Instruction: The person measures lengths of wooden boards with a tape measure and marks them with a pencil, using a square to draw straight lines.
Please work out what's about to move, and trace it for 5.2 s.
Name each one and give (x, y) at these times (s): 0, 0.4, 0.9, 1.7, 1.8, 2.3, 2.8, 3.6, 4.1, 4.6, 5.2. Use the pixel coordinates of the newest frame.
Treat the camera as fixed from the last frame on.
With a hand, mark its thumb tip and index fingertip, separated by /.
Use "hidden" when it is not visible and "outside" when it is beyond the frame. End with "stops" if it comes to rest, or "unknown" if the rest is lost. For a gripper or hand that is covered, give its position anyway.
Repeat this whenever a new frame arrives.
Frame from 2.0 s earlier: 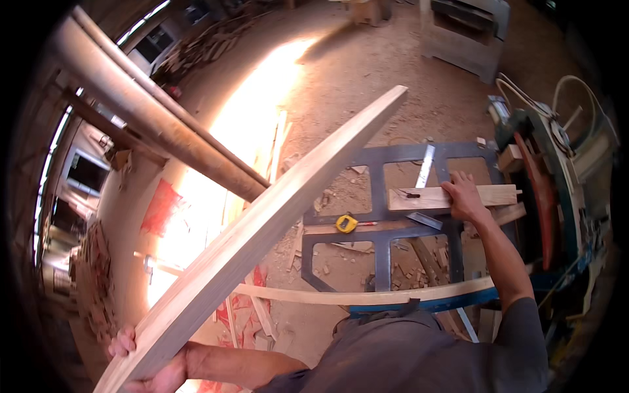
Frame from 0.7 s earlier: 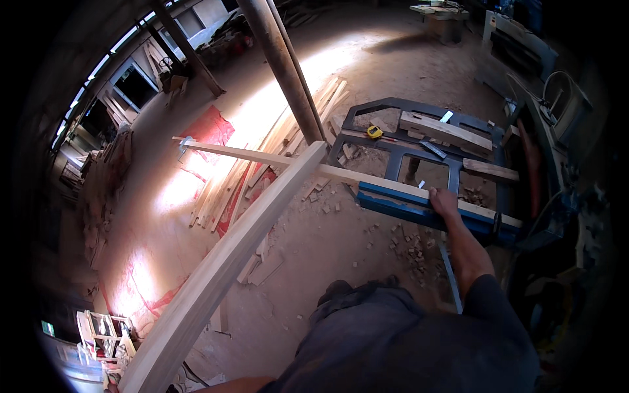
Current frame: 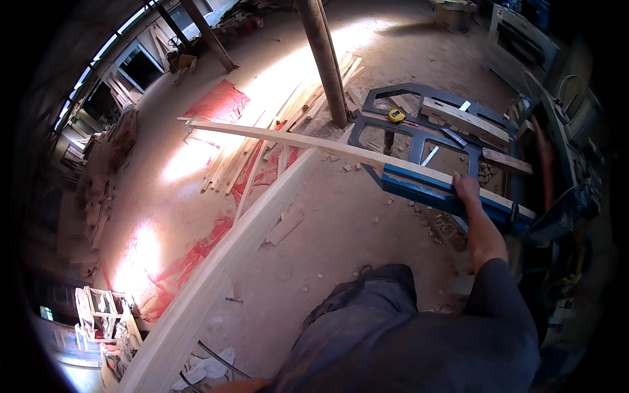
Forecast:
long wooden board: (201, 290) (191, 372) (119, 286) (357, 97) (365, 108) (410, 180) (413, 177) (411, 180) (413, 149) (391, 151) (391, 151)
right hand: (457, 173)/(459, 181) (455, 174)/(457, 182) (455, 179)/(457, 188) (353, 87)/(342, 92) (360, 100)/(351, 104) (383, 157)/(371, 165) (427, 168)/(428, 164) (465, 183)/(468, 172) (466, 157)/(464, 140) (413, 135)/(408, 121) (393, 134)/(386, 124)

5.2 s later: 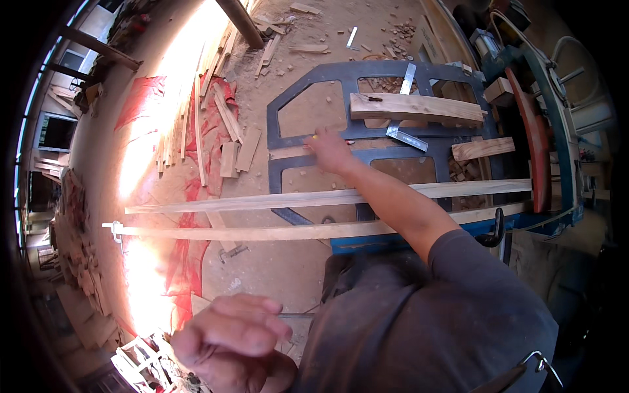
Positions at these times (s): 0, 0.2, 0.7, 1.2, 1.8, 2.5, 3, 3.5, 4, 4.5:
long wooden board: (319, 198) (319, 198) (319, 198) (319, 198) (319, 198) (319, 198) (319, 198) (319, 198) (319, 198) (208, 215)
yellow tape measure: (314, 140) (319, 150) (320, 237) (310, 264) (293, 268) (220, 252) (189, 259) (195, 214) (173, 213) (180, 214)
red pencil: (342, 144) (342, 144) (342, 144) (314, 149) (336, 128) (227, 234) (188, 251) (196, 210) (173, 214) (179, 213)
left hand: (225, 384)/(194, 325) (281, 252)/(276, 224) (305, 225)/(322, 220) (296, 255)/(309, 247) (277, 263)/(293, 251) (238, 255)/(236, 235) (197, 262)/(193, 248) (126, 213)/(124, 208) (135, 213)/(133, 210) (143, 212)/(144, 199)
right hand: (321, 157)/(309, 144) (319, 161)/(313, 141) (355, 173)/(349, 162) (334, 152)/(334, 151) (348, 147)/(350, 144) (232, 243)/(232, 240) (197, 272)/(200, 261) (208, 217)/(209, 221) (181, 218)/(185, 217) (187, 218)/(192, 218)

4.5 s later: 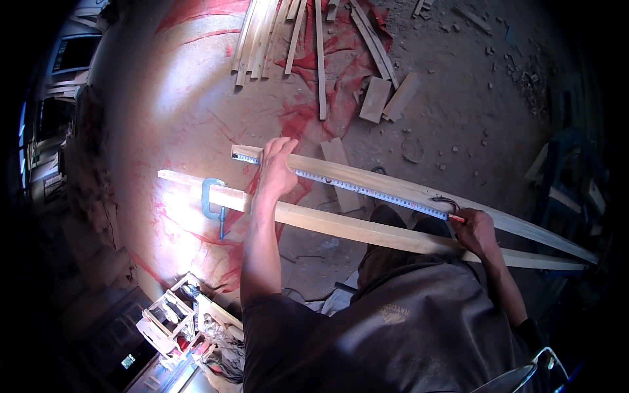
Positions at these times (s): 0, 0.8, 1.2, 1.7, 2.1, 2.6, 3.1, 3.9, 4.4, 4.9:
long wooden board: (398, 188) (527, 221) (527, 221) (519, 211) (523, 191) (520, 186) (498, 176) (500, 148) (492, 158) (485, 164)
yellow tape measure: (462, 222) hidden hidden hidden hidden hidden hidden hidden (437, 255) (462, 257)
red pencil: (457, 218) (428, 210) (440, 230) (407, 221) hidden hidden hidden (404, 248) (466, 240) (489, 242)
left hand: (288, 166)/(294, 142) (375, 186)/(379, 171) (399, 192)/(400, 176) (414, 212)/(413, 195) (437, 232)/(431, 215) (438, 237)/(427, 220) (405, 236)/(392, 221) (429, 218)/(428, 202) (387, 223)/(398, 202) (402, 231)/(413, 210)
right hand: (453, 223)/(453, 221) (436, 219)/(440, 218) (441, 250)/(444, 246) (420, 236)/(423, 226) (402, 228)/(401, 220) (403, 233)/(406, 222) (361, 205)/(365, 198) (407, 263)/(411, 257) (453, 246)/(449, 242) (477, 249)/(468, 250)

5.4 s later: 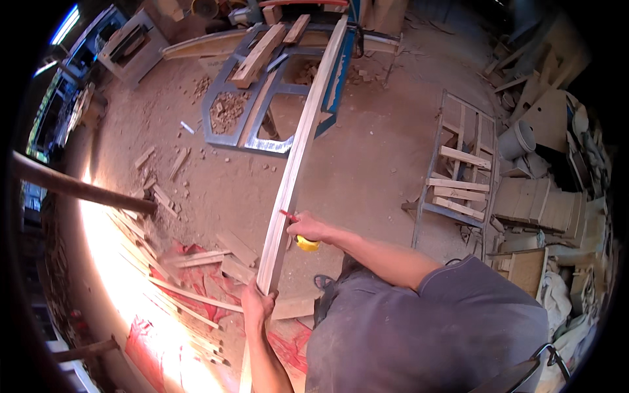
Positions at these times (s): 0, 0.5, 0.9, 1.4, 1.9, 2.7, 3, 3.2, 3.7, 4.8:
long wooden board: (290, 182) (273, 274) stops
yellow tape measure: (308, 242) (336, 310) (327, 323) (353, 338) (320, 327) (265, 387) (263, 388) (264, 392) (258, 386) hidden
red pencil: (288, 215) (312, 291) (296, 310) (327, 336) (307, 324) (252, 383) stops
left hand: (275, 293)/(261, 278) (296, 313)/(294, 309) (304, 335)/(299, 323) (347, 357)/(331, 342) outside outside outside outside outside outside
right hand: (289, 233)/(296, 236) (311, 317)/(296, 289) (307, 334)/(284, 307) (347, 352)/(314, 344) (307, 333)/(311, 328) (256, 387)/(256, 383) (254, 390)/(254, 384) outside/(253, 389) (250, 387)/(250, 382) (249, 387)/(246, 386)

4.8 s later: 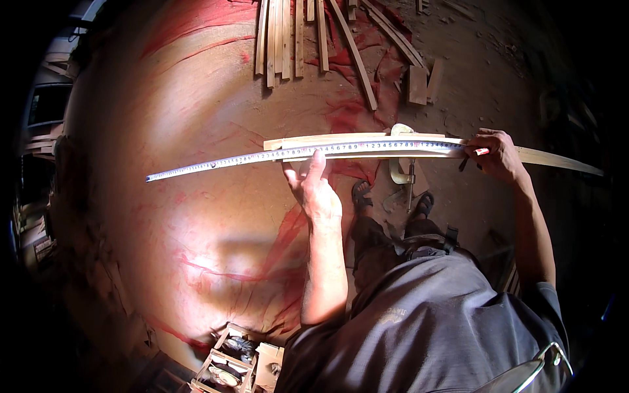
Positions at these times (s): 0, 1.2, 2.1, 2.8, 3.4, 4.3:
red pencil: (481, 151) (512, 158) (431, 148) (492, 155) (409, 150) (389, 142)
left hand: (316, 154)/(286, 145) (321, 147)/(306, 141) (342, 146)/(324, 139) (335, 149)/(319, 140) (339, 148)/(331, 145) (298, 151)/(296, 145)
right hand: (470, 151)/(468, 146) (499, 159)/(502, 160) (431, 153)/(427, 147) (482, 158)/(482, 155) (409, 155)/(401, 147) (386, 148)/(386, 143)

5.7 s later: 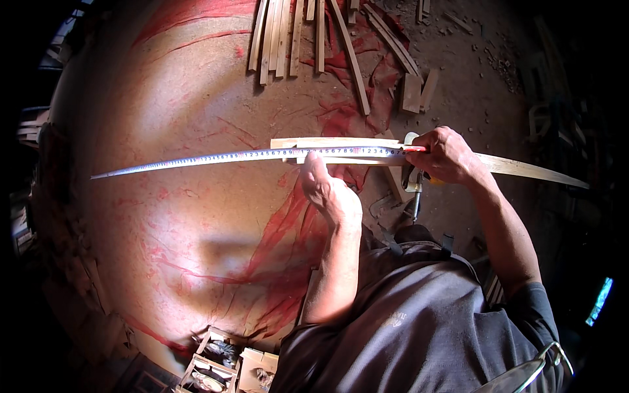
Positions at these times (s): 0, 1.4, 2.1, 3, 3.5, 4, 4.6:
yellow tape measure: (435, 179) (506, 184) (502, 182) (498, 181) (504, 176) stops
red pencil: (415, 148) (499, 150) (494, 146) (491, 145) (498, 146) stops
left hand: (311, 155)/(311, 148) (286, 151)/(290, 143) (324, 165)/(314, 168) (486, 162)/(479, 171) (464, 177)/(459, 178) (358, 177)/(355, 170) (235, 158)/(234, 153)
right hand: (412, 157)/(413, 153) (496, 166)/(503, 162) (493, 164)/(502, 161) stops

